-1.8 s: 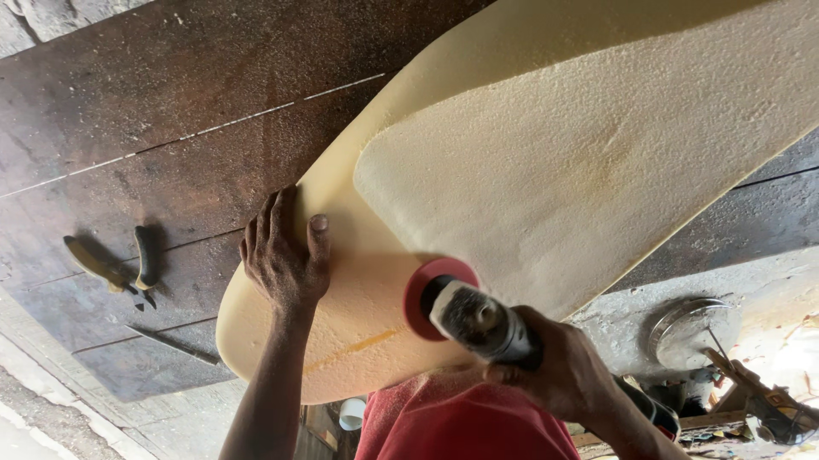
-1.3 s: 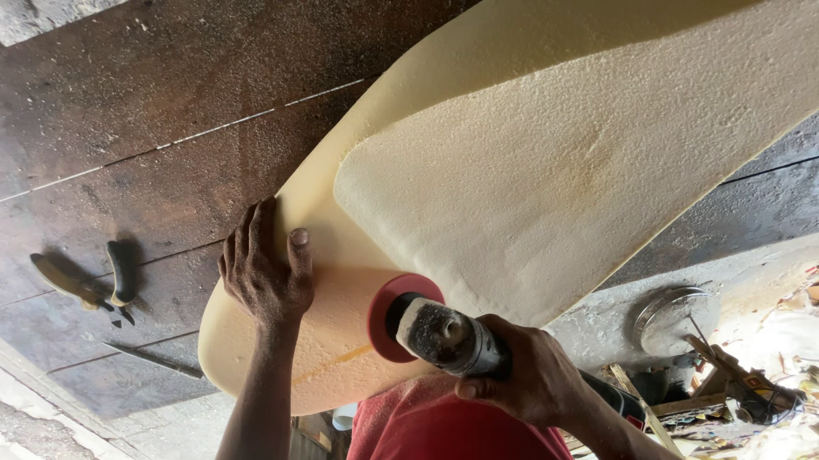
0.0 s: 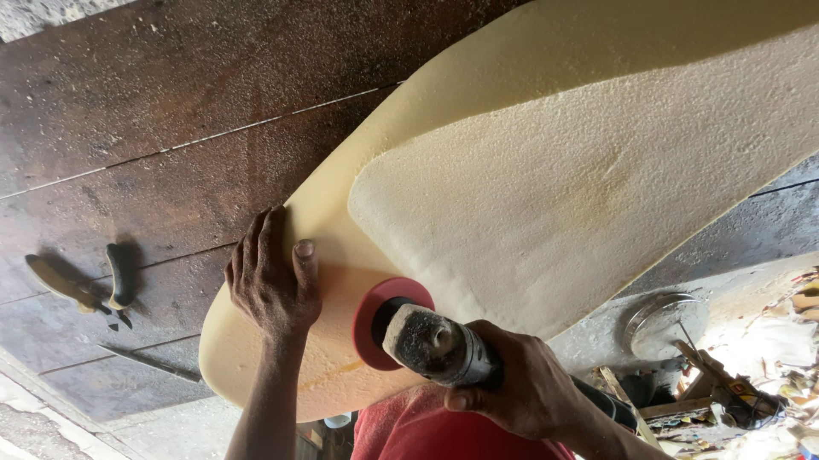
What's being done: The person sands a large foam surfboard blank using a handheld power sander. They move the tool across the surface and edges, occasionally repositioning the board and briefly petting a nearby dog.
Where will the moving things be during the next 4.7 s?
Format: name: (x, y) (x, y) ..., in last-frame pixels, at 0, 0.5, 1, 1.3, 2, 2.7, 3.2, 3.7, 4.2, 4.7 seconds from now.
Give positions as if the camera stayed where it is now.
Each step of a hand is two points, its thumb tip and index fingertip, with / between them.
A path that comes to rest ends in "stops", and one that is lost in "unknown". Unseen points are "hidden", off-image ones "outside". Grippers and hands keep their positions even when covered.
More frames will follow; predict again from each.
large cream foam blank: (505, 211) (506, 204) (499, 202) (493, 199) (488, 204) (485, 200) (481, 198) (483, 198) (463, 209) (464, 257)
cordless sander with red disc: (444, 350) (447, 338) (446, 314) (422, 328) (414, 312) (396, 305) (413, 275) (390, 274) (577, 267) (647, 415)
left hand: (303, 238)/(274, 207) (287, 234)/(272, 204) (276, 226)/(272, 200) (268, 227)/(268, 201) (239, 228)/(254, 213) (238, 227)/(232, 212) (236, 228)/(235, 214) (237, 228)/(240, 217) (235, 245)/(234, 226) (263, 280)/(242, 251)
right hand: (447, 403)/(456, 348) (443, 390)/(458, 336) (439, 364)/(456, 307) (418, 380)/(436, 325) (406, 363)/(431, 305) (386, 359)/(412, 303) (394, 329)/(427, 267) (374, 325)/(410, 274) (549, 308)/(562, 292) (623, 448)/(625, 418)

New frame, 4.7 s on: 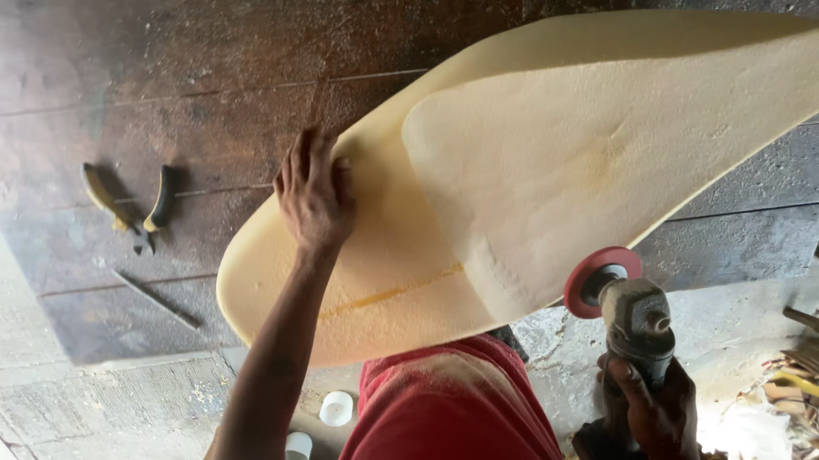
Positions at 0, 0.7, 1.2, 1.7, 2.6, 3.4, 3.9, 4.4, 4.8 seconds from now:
large cream foam blank: (493, 185) (516, 227) (516, 227) (516, 227) (489, 243) (357, 232) (486, 233) (466, 176) (431, 190)
cordless sander with red disc: (640, 335) (706, 436) (676, 435) (680, 433) outside outside outside outside (562, 446)
left hand: (338, 155)/(327, 128) (402, 283)/(391, 238) (508, 376)/(510, 348) (293, 360)/(220, 362) (342, 271)/(338, 217) (232, 328)/(242, 304) (549, 393)/(536, 360) (353, 268)/(365, 239) (372, 295)/(370, 270)
right hand: (619, 361)/(620, 346) (674, 454)/(674, 434) (656, 458)/(658, 436) (658, 455)/(663, 436) outside outside outside outside outside/(574, 452)

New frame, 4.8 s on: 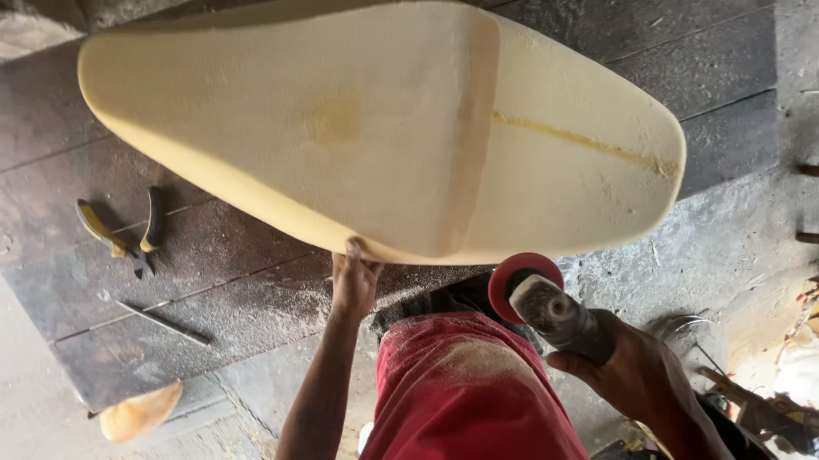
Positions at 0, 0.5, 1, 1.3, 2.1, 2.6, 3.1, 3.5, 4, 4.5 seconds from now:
large cream foam blank: (390, 134) (390, 145) (395, 145) (398, 143) (400, 140) (398, 145) (392, 131) (388, 117) (383, 106) (374, 107)
cordless sander with red disc: (563, 322) (494, 300) (473, 292) (477, 289) (473, 281) (477, 276) (481, 237) (484, 198) (495, 142) (527, 56)
left hand: (355, 235)/(354, 227) (334, 226)/(324, 218) (378, 129)/(365, 104) (376, 129)/(364, 103) (372, 129)/(360, 105) (371, 130)/(361, 107) (372, 125)/(360, 100) (366, 118)/(358, 94) (364, 113)/(355, 90) (363, 112)/(352, 90)
right hand: (546, 356)/(578, 328) (501, 333)/(525, 294) (473, 320)/(502, 282) (475, 316)/(504, 279) (472, 304)/(499, 269) (480, 303)/(504, 263) (482, 264)/(511, 230) (486, 225)/(513, 191) (498, 166)/(524, 136) (544, 84)/(570, 58)

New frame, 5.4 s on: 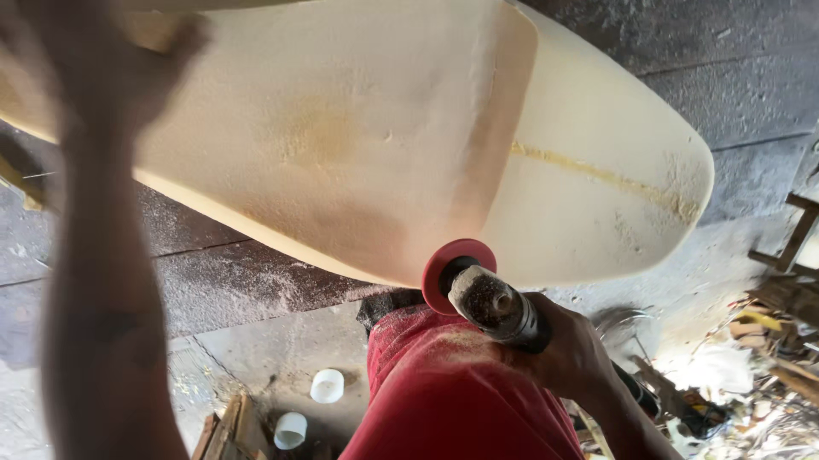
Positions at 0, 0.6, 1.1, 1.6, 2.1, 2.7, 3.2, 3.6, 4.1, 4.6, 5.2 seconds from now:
large cream foam blank: (397, 141) (424, 160) (487, 167) (492, 176) (493, 170) (502, 180) (507, 174) (510, 175) (531, 181) (543, 202) (547, 204)
cordless sander with red disc: (502, 312) (517, 316) (554, 350) (462, 337) (455, 340) (503, 307) (456, 330) (476, 334) (496, 342) (502, 344) (498, 352)
left hand: (220, 43)/outside (189, 118)/(106, 126) (228, 201)/(164, 193) (364, 144)/(344, 70) (368, 138)/(343, 64) (378, 139)/(356, 68) (381, 133)/(357, 64) (403, 137)/(373, 66) (414, 144)/(386, 75) (451, 157)/(409, 84) (445, 162)/(400, 81)
right hand: (490, 350)/(508, 298) (503, 361)/(525, 316) (545, 397)/(561, 351) (459, 380)/(478, 330) (447, 385)/(470, 340) (494, 349)/(511, 319) (458, 372)/(479, 331) (478, 378)/(494, 336) (498, 388)/(509, 343) (504, 388)/(515, 354) (499, 394)/(511, 357)

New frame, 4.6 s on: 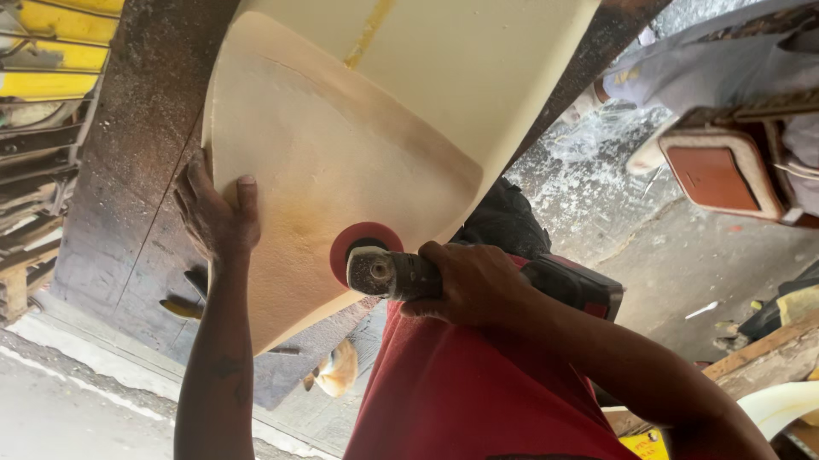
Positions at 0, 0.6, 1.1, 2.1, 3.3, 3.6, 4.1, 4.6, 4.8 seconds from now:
large cream foam blank: (371, 121) (380, 118) (370, 118) (374, 121) (365, 124) (364, 115) (352, 113) (347, 118) (338, 117)
cordless sander with red disc: (395, 275) (395, 284) (392, 287) (398, 284) (395, 255) (400, 249) (388, 242) (347, 291) (364, 259)
left hand: (250, 163)/(194, 139) (257, 167)/(189, 142) (250, 165)/(188, 146) (253, 162)/(191, 137) (231, 178)/(170, 153) (225, 180)/(163, 155) (216, 184)/(156, 161) (213, 189)/(157, 166) (209, 189)/(153, 166)
right hand: (407, 313)/(431, 273) (408, 320)/(427, 278) (406, 324)/(421, 282) (409, 321)/(423, 275) (399, 297)/(426, 254) (403, 294)/(432, 251) (392, 284)/(420, 243) (356, 329)/(379, 283) (368, 302)/(397, 257)

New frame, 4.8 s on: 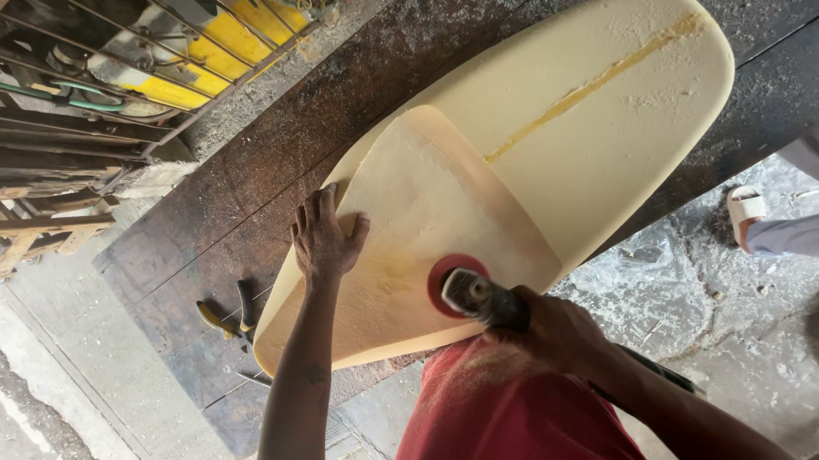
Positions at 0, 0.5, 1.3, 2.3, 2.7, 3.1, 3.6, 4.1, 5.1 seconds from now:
large cream foam blank: (486, 192) (486, 197) (437, 209) (426, 197) (430, 191) stops
cordless sander with red disc: (488, 302) (489, 325) (492, 320) (468, 273) (452, 305) (479, 264) (463, 306) (464, 318) (438, 317)
left hand: (365, 212)/(331, 183) (329, 248)/(296, 222) (313, 295)/(280, 285) (324, 258)/(281, 250) (326, 255)/(283, 247) stops
right hand: (489, 337)/(512, 309) (498, 357)/(512, 325) (496, 361)/(510, 324) (467, 310)/(492, 279) (456, 338)/(474, 303) (478, 301)/(503, 274) (469, 339)/(484, 309) (470, 353)/(483, 319) (448, 346)/(462, 311)

